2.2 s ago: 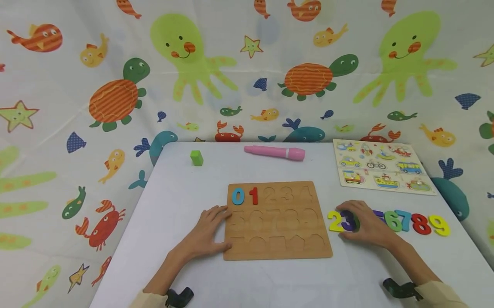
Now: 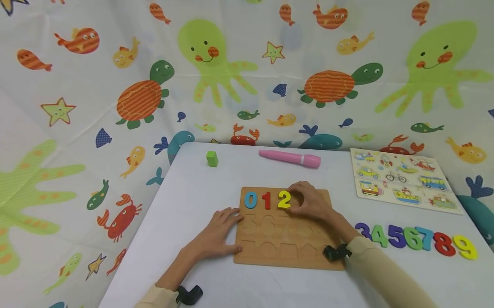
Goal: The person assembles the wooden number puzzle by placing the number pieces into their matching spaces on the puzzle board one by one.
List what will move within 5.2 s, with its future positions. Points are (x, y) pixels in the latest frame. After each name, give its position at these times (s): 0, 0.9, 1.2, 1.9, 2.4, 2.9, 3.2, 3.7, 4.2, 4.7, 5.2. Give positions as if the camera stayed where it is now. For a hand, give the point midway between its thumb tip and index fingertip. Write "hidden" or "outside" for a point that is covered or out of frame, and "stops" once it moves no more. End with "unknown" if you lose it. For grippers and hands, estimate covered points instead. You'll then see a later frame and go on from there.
purple number 3 piece: (363, 232) (363, 232) (363, 232) (363, 232) (363, 232) (363, 232) (363, 231) (356, 218) (320, 202) (303, 200) (302, 200)
right hand: (282, 202) (281, 202) (281, 203) (323, 200) (361, 230) (361, 234) (360, 233) (353, 221) (318, 204) (300, 203) (298, 203)

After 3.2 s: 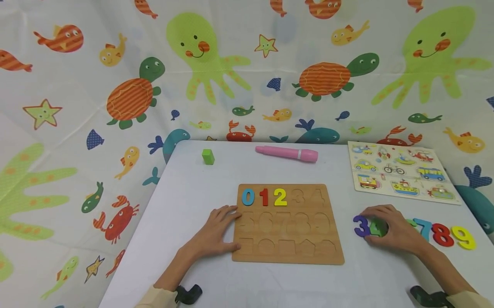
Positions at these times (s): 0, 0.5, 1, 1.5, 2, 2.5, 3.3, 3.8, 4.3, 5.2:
purple number 3 piece: (361, 226) (354, 213) (317, 197) (301, 196) stops
right hand: (358, 228) (351, 216) (315, 200) (297, 199) (296, 199) (295, 198) (294, 199) (303, 197) (364, 216) (378, 232)

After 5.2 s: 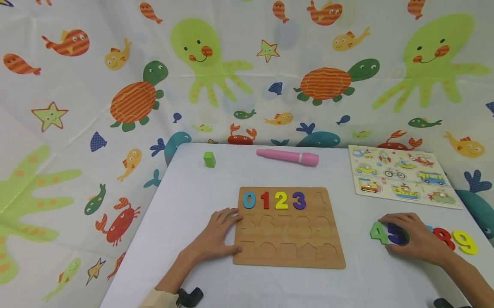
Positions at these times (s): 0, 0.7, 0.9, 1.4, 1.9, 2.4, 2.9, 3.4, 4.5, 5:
green number 4 piece: (379, 233) (378, 232) (376, 228) (349, 205) (324, 198) (319, 200) stops
right hand: (379, 236) (378, 234) (376, 230) (350, 209) (324, 201) (319, 202) (319, 202) (318, 202) (318, 202) (343, 204)

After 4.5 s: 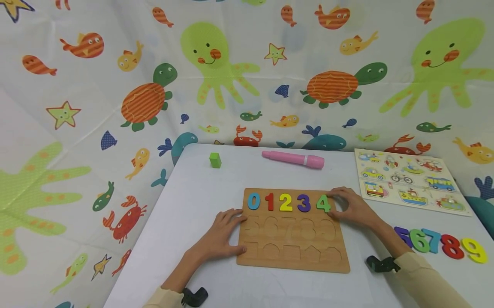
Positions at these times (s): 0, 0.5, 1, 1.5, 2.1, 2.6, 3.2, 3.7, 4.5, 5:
purple number 5 piece: (403, 236) (403, 236) (403, 236) (403, 237) (403, 237) (402, 236) (395, 231) (359, 211) (281, 212) (260, 219)
right hand: (323, 205) (349, 207) (401, 233) (404, 241) (403, 240) (402, 240) (395, 234) (360, 213) (281, 214) (260, 221)

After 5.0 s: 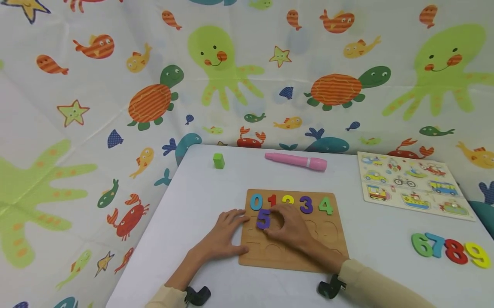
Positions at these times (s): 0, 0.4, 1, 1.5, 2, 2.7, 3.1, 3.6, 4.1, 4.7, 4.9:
purple number 5 piece: (263, 219) (259, 222) (257, 225) stops
green number 6 piece: (422, 245) (422, 245) (422, 245) (422, 245) (422, 245) (422, 245) (422, 245) (422, 245) (424, 243) (420, 240) (415, 236)
right hand: (263, 222) (259, 225) (257, 226) (255, 226) (255, 226) (282, 211) (355, 208) (418, 239) (424, 246) (418, 244) (414, 240)

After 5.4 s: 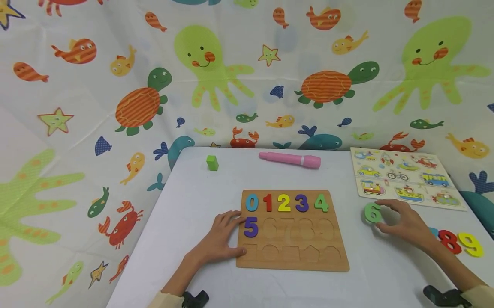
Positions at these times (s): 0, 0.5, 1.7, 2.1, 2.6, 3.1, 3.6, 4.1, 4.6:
green number 6 piece: (374, 213) (327, 207) (273, 225) (271, 227) stops
right hand: (372, 216) (327, 210) (272, 228) (269, 229) (269, 230) (268, 229) (268, 228) (309, 213) (402, 222)

